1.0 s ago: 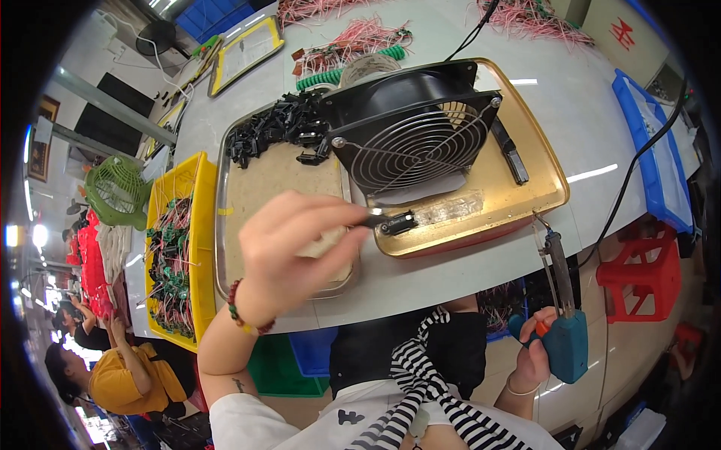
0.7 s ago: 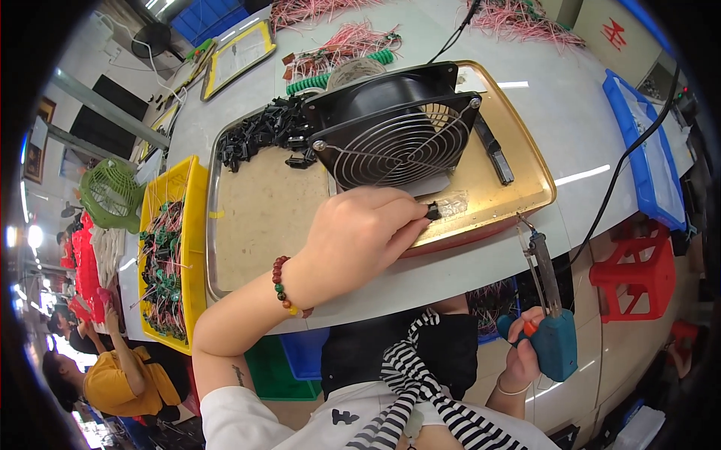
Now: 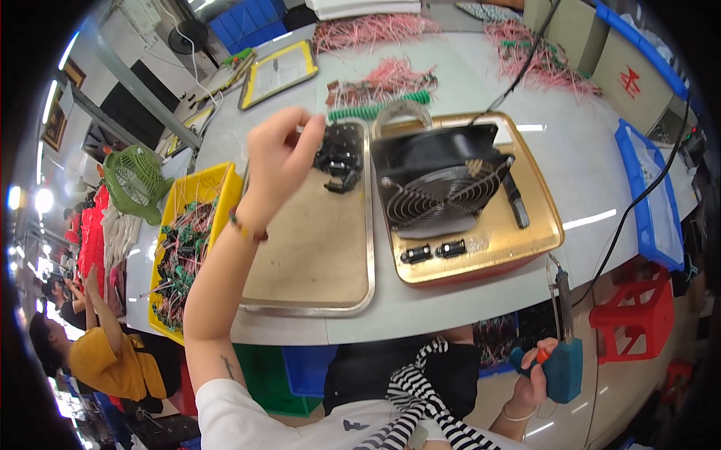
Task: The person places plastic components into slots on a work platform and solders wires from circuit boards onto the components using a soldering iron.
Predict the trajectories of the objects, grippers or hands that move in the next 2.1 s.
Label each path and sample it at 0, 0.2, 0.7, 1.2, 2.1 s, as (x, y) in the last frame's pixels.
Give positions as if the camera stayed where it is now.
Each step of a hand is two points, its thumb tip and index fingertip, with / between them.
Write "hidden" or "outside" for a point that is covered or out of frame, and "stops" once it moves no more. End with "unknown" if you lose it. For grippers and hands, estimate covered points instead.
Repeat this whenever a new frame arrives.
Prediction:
left hand: (324, 131)/(319, 134) (372, 100)/(373, 97) (421, 112)/(431, 102) (349, 92)/(355, 85) (247, 107)/(257, 112)
right hand: (537, 370)/(551, 346) (541, 373)/(556, 349) (551, 367)/(561, 349) (553, 363)/(564, 345) (548, 375)/(562, 353)

